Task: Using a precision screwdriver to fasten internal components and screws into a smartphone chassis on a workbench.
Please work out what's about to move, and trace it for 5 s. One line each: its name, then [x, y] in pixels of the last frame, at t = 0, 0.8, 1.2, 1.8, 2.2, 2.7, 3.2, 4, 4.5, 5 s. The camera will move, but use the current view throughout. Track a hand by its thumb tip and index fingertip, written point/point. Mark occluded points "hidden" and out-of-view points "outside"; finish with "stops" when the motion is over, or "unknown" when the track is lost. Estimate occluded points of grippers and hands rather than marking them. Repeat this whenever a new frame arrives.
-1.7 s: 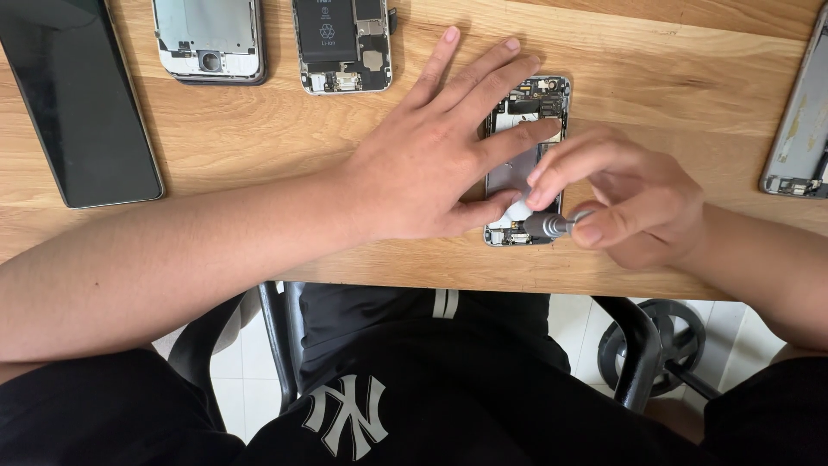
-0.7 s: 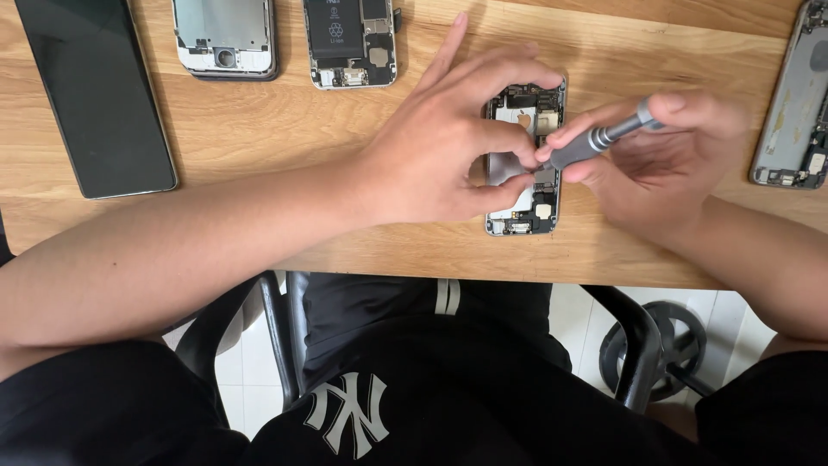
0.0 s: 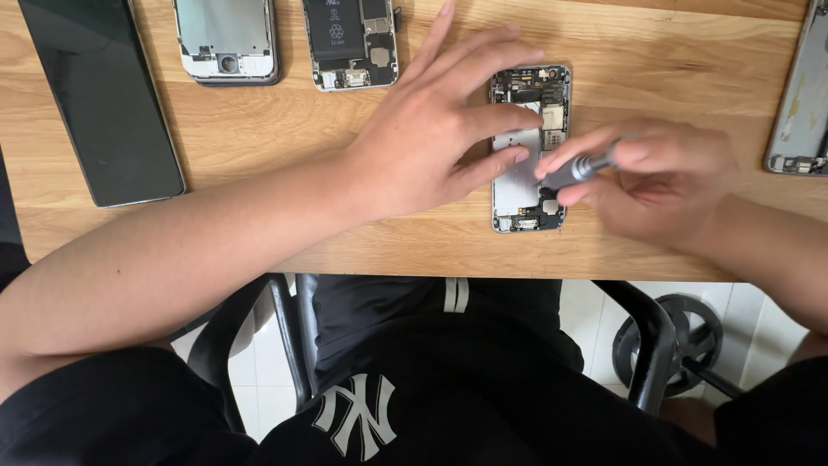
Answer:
gray precision screwdriver: [581, 168] [521, 203] [523, 202] [525, 220] [524, 213] [533, 214] [525, 212] [523, 208] [567, 132] [621, 92]
left hand: [532, 162]/[541, 135] [509, 167]/[531, 113] [507, 170]/[527, 115] [512, 172]/[533, 114] [513, 169]/[535, 114] [514, 167]/[534, 113] [513, 169]/[537, 115] [513, 171]/[535, 114] [519, 171]/[545, 120] [531, 166]/[535, 157]
right hand: [562, 202]/[613, 153] [542, 199]/[529, 194] [544, 201]/[532, 196] [526, 256]/[527, 188] [523, 262]/[538, 224] [541, 200]/[544, 222] [522, 253]/[543, 219] [523, 201]/[542, 208] [535, 172]/[607, 80] [576, 113]/[692, 42]

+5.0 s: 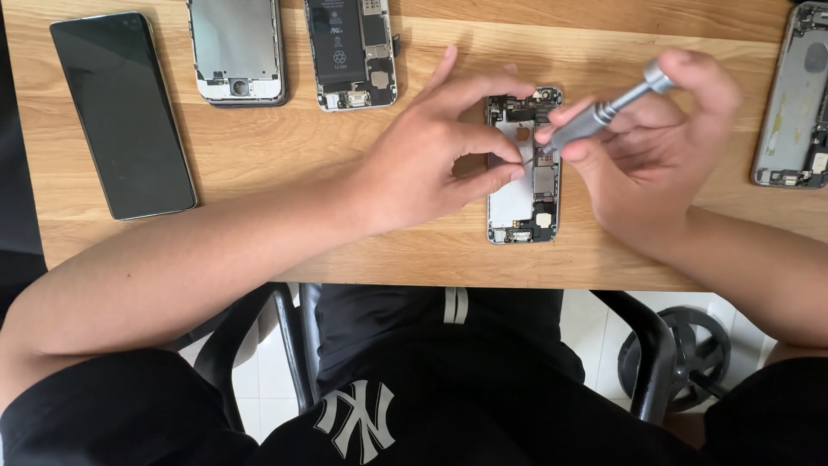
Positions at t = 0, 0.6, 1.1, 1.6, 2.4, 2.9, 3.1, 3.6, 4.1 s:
gray precision screwdriver: [602, 114] [518, 220] [518, 223] [522, 244] [527, 233] [509, 225] [531, 208] [524, 235] [534, 236]
left hand: [522, 182]/[526, 173] [508, 181]/[523, 151] [503, 182]/[521, 152] [508, 184]/[525, 151] [505, 184]/[522, 150] [506, 186]/[520, 154] [505, 187]/[517, 151] [505, 187]/[521, 150] [506, 181]/[521, 146]
right hand: [562, 133]/[661, 71] [530, 217]/[523, 214] [524, 225]/[521, 225] [508, 282]/[525, 262] [527, 244]/[541, 249] [527, 218]/[516, 222] [529, 212]/[542, 199] [516, 259]/[516, 254] [530, 276]/[549, 252]

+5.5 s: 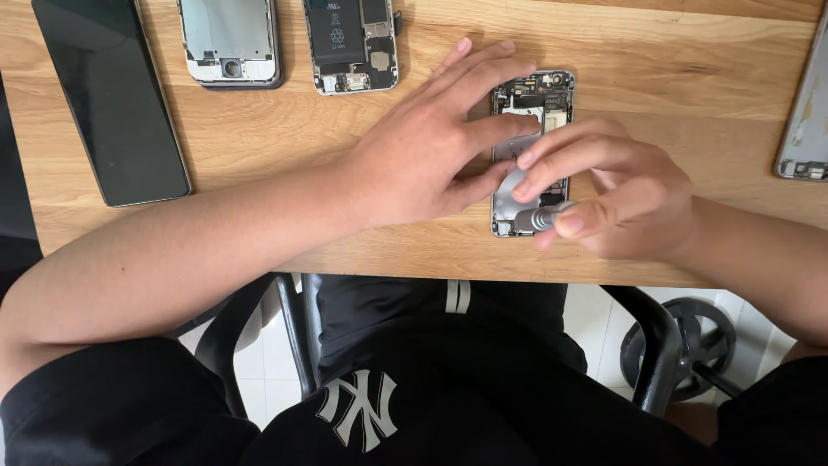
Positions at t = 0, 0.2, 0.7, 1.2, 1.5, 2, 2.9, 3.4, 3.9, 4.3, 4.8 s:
gray precision screwdriver: [541, 220] [540, 222] [570, 149] [534, 198] [532, 196] [535, 220] [597, 127] [587, 167] [543, 224] [544, 226] [552, 231]
left hand: [518, 176]/[538, 137] [518, 175]/[538, 139] [520, 173]/[543, 142] [514, 175]/[533, 142] [513, 177]/[532, 145] [514, 178]/[534, 146] [518, 183]/[539, 159] [530, 179]/[535, 165] [522, 174]/[518, 163] [520, 170]/[525, 157] [520, 168]/[527, 156]
right hand: [525, 246]/[559, 227] [549, 263]/[559, 230] [552, 159]/[604, 110] [528, 217]/[540, 187] [523, 219]/[538, 184] [518, 244]/[551, 231] [570, 139]/[653, 87] [562, 197]/[562, 169] [535, 209]/[559, 225] [524, 237]/[552, 233] [541, 271]/[566, 241]

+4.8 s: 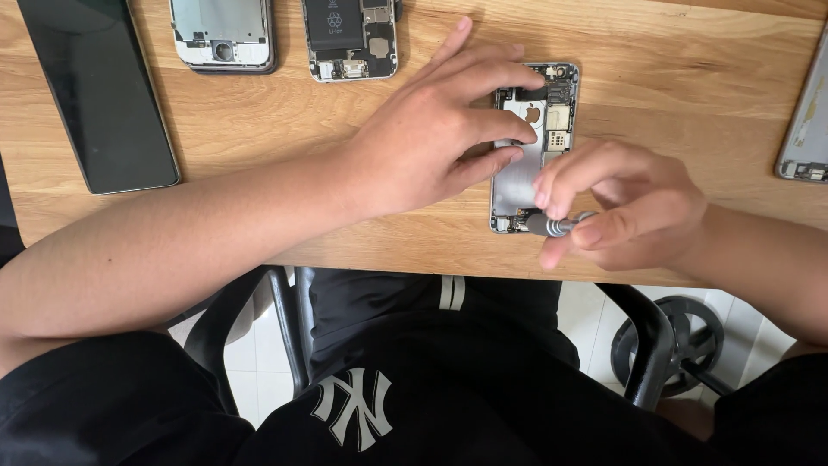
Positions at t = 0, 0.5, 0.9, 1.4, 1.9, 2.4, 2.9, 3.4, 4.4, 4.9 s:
gray precision screwdriver: [555, 227] [555, 225] [549, 221] [557, 226] [564, 164] [632, 51] [620, 92] [577, 162] [576, 163] [589, 214]
left hand: [523, 161]/[530, 150] [520, 159]/[532, 146] [520, 161]/[534, 148] [522, 161]/[531, 150] [521, 164]/[533, 152] [505, 150]/[522, 138] [537, 160]/[536, 152] [528, 159]/[539, 122] [499, 185]/[542, 160] [508, 183]/[533, 159]
right hand: [542, 268]/[569, 237] [579, 220]/[567, 241] [544, 264]/[565, 231] [575, 211]/[573, 230] [545, 183]/[580, 132] [591, 90]/outside [567, 125]/[697, 45] [559, 192]/[599, 145] [554, 174]/[604, 152] [583, 238]/[580, 239]

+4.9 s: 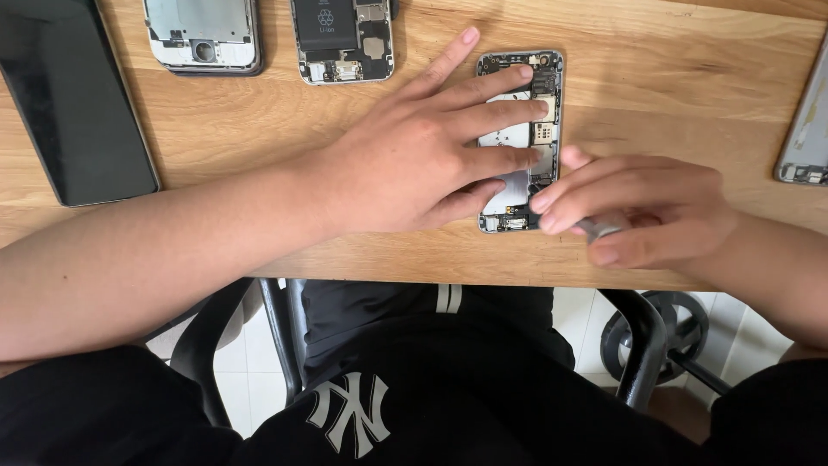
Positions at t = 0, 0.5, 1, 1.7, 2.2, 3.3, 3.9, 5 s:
gray precision screwdriver: [591, 225] [570, 197] [554, 209] [573, 226] [564, 212] [569, 230] [556, 224] [611, 147]
right hand: [585, 249]/[582, 251] [553, 234]/[598, 189] [564, 229]/[567, 223] [587, 250]/[587, 245] [547, 214]/[579, 221] [590, 226]/[576, 255] [572, 216]/[574, 237] [585, 185]/[679, 114]

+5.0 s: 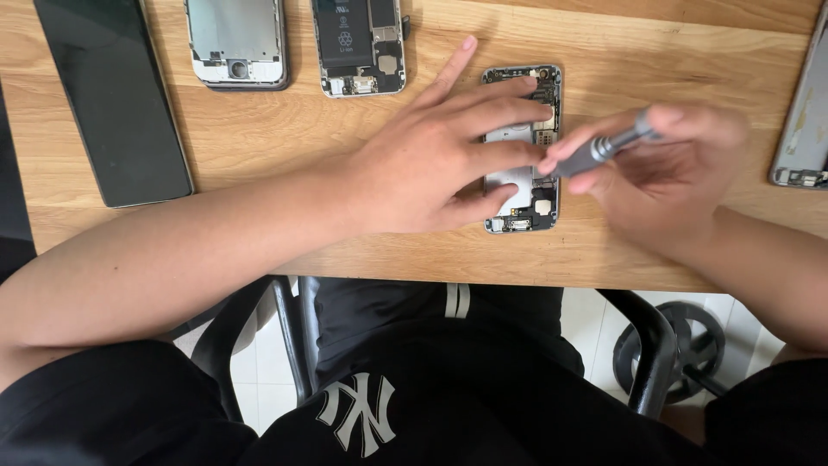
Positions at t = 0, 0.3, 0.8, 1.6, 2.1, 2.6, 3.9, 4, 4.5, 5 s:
gray precision screwdriver: [600, 149] [609, 132] [567, 208] [566, 240] [577, 241] [567, 248] [560, 232] [563, 236] [576, 249] [569, 235]
left hand: [523, 191]/[544, 175] [543, 184]/[541, 167] [514, 169]/[511, 160] [508, 169]/[523, 125] [510, 164]/[516, 115] [508, 168]/[516, 110] [503, 165]/[512, 110] [502, 165]/[513, 109] [505, 162]/[510, 107] [511, 164]/[515, 110]
right hand: [579, 185]/[657, 117] [567, 146]/[682, 104] [587, 202]/[591, 203] [586, 264]/[577, 225] [592, 269]/[582, 263] [565, 285]/[563, 257] [544, 243]/[565, 240] [566, 252]/[539, 231] [582, 260]/[582, 275] [562, 272]/[592, 251]

